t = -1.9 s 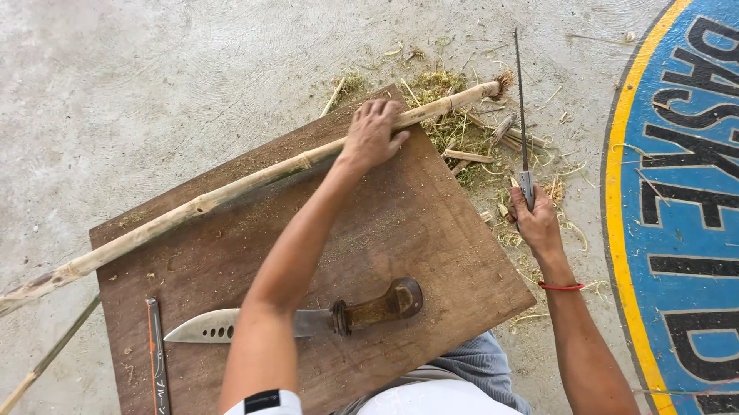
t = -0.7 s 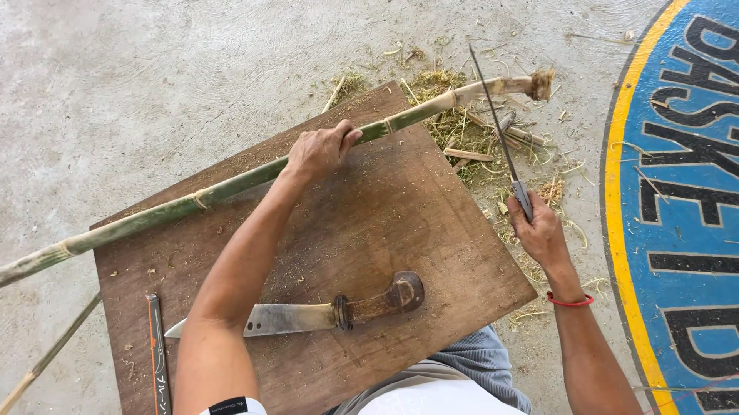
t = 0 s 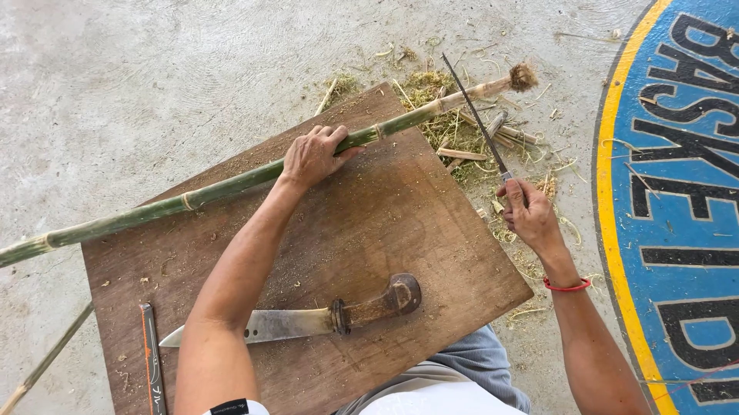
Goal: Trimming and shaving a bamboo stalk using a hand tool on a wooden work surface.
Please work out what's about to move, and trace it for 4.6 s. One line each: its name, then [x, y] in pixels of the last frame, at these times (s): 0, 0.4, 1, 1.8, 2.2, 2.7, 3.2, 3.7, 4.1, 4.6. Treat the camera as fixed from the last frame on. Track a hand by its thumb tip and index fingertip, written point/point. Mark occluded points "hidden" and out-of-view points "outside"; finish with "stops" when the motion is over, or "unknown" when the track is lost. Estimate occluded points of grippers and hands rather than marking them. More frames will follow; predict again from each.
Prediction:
long green bamboo stalk with root end: [260, 175] [255, 180] [253, 184] [260, 211] [255, 211] [257, 200] [262, 187] [257, 178] stops
thin hand saw with grey handle: [488, 142] [480, 145] [478, 146] [484, 147] [484, 149] [470, 151] [445, 113] [451, 122] [443, 119] [445, 129]
left hand: [360, 151]/[343, 139] [356, 155]/[338, 141] [361, 154]/[348, 140] [420, 124]/[412, 116] [419, 123]/[412, 109] [429, 120]/[411, 112] [434, 122]/[422, 115] [434, 126]/[424, 114] [430, 101]/[420, 116] [421, 101]/[416, 113]
right hand: [509, 184]/[497, 200] [500, 186]/[491, 204] [500, 182]/[491, 201] [507, 182]/[499, 201] [508, 183]/[500, 202] [495, 186]/[488, 199] [462, 142]/[460, 158] [472, 150]/[468, 166] [460, 143]/[456, 159] [464, 158]/[459, 169]

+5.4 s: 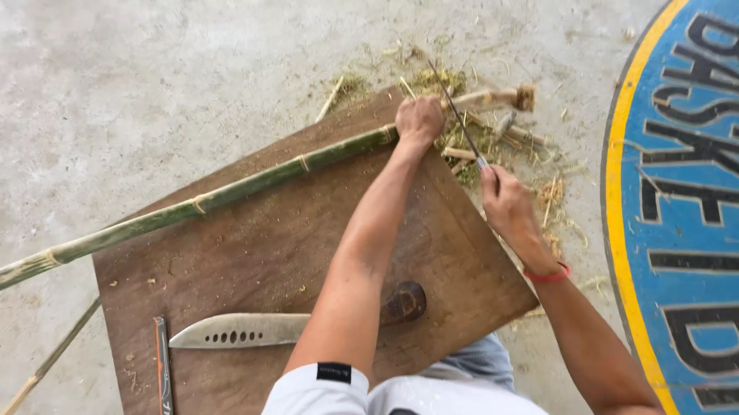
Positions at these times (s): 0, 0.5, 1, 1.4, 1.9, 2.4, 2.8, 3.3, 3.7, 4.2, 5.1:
thin hand saw with grey handle: [469, 137] [462, 131] [456, 124] [459, 130] [462, 133] [471, 142] [486, 173] [485, 173] [467, 127] [461, 122] [455, 121]
right hand: [484, 171]/[482, 176] [478, 159]/[475, 172] [472, 153]/[468, 166] [473, 156]/[471, 164] [479, 159]/[477, 170] [487, 169]/[484, 183] [506, 211]/[501, 212] [507, 212]/[505, 215] [487, 156]/[486, 170] [477, 149]/[476, 155] [465, 138]/[466, 154]

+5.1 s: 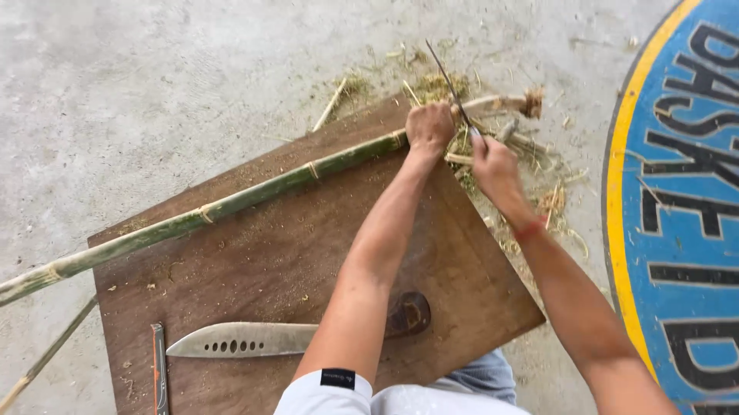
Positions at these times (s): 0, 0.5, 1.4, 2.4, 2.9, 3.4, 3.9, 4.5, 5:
thin hand saw with grey handle: [465, 118] [482, 147] [486, 143] [467, 100] [475, 127] [511, 190] [495, 168] [487, 156] [481, 141]
left hand: [445, 101]/[439, 121] [448, 110]/[444, 118] [447, 99]/[447, 118] [464, 102]/[448, 125] [452, 99]/[448, 111] [455, 93]/[449, 115] [442, 89]/[447, 89] [448, 101]/[442, 122] [458, 103]/[446, 110]
right hand: [475, 136]/[475, 152] [498, 179]/[500, 202] [506, 180]/[504, 205] [476, 132]/[479, 152] [489, 152]/[486, 177] [532, 225]/[530, 247] [516, 203]/[517, 222] [507, 189]/[509, 215] [498, 166]/[500, 188]

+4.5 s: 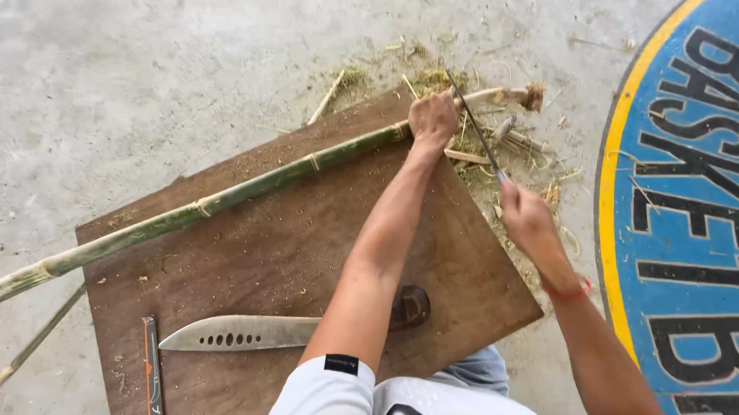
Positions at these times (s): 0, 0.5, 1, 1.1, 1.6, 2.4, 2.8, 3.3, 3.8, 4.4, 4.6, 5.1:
thin hand saw with grey handle: [488, 152] [483, 137] [456, 109] [472, 135] [466, 116] [506, 185] [474, 122] [460, 103] [475, 100] [475, 122] [468, 124] [505, 185]
left hand: [450, 98]/[442, 118] [459, 100]/[448, 107] [455, 104]/[441, 119] [461, 101]/[443, 119] [449, 87]/[444, 98] [456, 96]/[445, 118] [452, 91]/[443, 118] [446, 93]/[445, 104] [449, 98]/[448, 105] [458, 108]/[450, 120] [448, 106]/[448, 115] [458, 108]/[443, 125]
right hand: [508, 185]/[508, 211] [499, 162]/[500, 184] [472, 132]/[471, 157] [489, 163]/[488, 187] [480, 142]/[480, 151] [526, 217]/[524, 242] [488, 148]/[489, 171] [473, 123]/[471, 147] [482, 146]/[480, 161] [480, 164]/[477, 176] [475, 168]/[468, 176] [527, 221]/[518, 243]

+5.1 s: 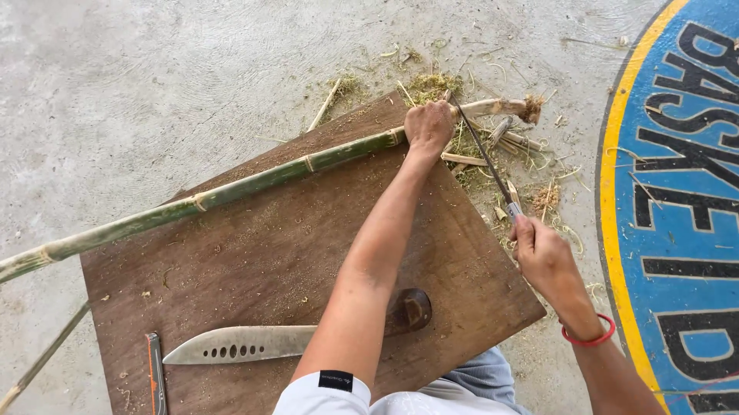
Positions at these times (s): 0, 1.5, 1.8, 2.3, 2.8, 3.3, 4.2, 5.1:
long green bamboo stalk with root end: [262, 181] [260, 188] [259, 188] [260, 187] [259, 194] [258, 200] stops
thin hand saw with grey handle: [498, 180] [481, 153] [486, 169] [472, 141] [468, 132] [460, 132] [474, 138] [454, 112]
left hand: [451, 107]/[438, 124] [443, 124]/[440, 119] [438, 123]/[438, 124] [436, 124]/[437, 126] [439, 115]/[435, 125] [450, 123]/[439, 125] [440, 119]/[440, 124] [442, 113]/[437, 118]
right hand: [519, 213]/[512, 236] [504, 187]/[494, 210] [508, 202]/[501, 224] [491, 169]/[485, 188] [485, 159]/[479, 180] [477, 148]/[472, 161] [491, 153]/[485, 172] [469, 149]/[465, 158]

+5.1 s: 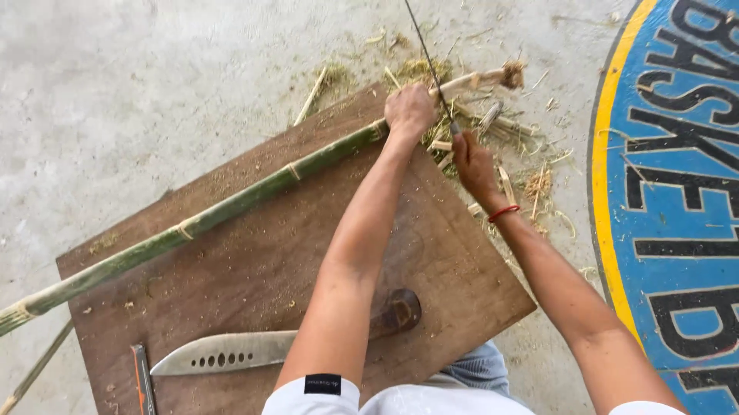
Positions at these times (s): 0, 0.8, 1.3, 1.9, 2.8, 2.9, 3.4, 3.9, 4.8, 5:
long green bamboo stalk with root end: [246, 197] [245, 179] [249, 183] [251, 180] [248, 179] [251, 187] [254, 180] [247, 176] stops
thin hand saw with grey handle: [442, 99] [447, 91] [458, 110] [460, 105] [463, 115] [483, 158] [458, 101] [459, 108] [447, 108] [449, 107]
left hand: [431, 99]/[426, 105] [441, 98]/[430, 114] [434, 97]/[431, 112] [442, 96]/[429, 105] [432, 89]/[432, 106] [434, 93]/[435, 102] [448, 88]/[439, 110] [426, 95]/[425, 108] [427, 115]/[425, 117] [430, 101]/[425, 96]
right hand: [459, 137]/[455, 147] [464, 129]/[461, 150] [477, 134]/[477, 162] [475, 128]/[473, 154] [485, 143]/[485, 169] [507, 192]/[505, 212] [471, 121]/[472, 145] [470, 135]/[471, 158] [460, 124]/[461, 154] [460, 119]/[460, 148]

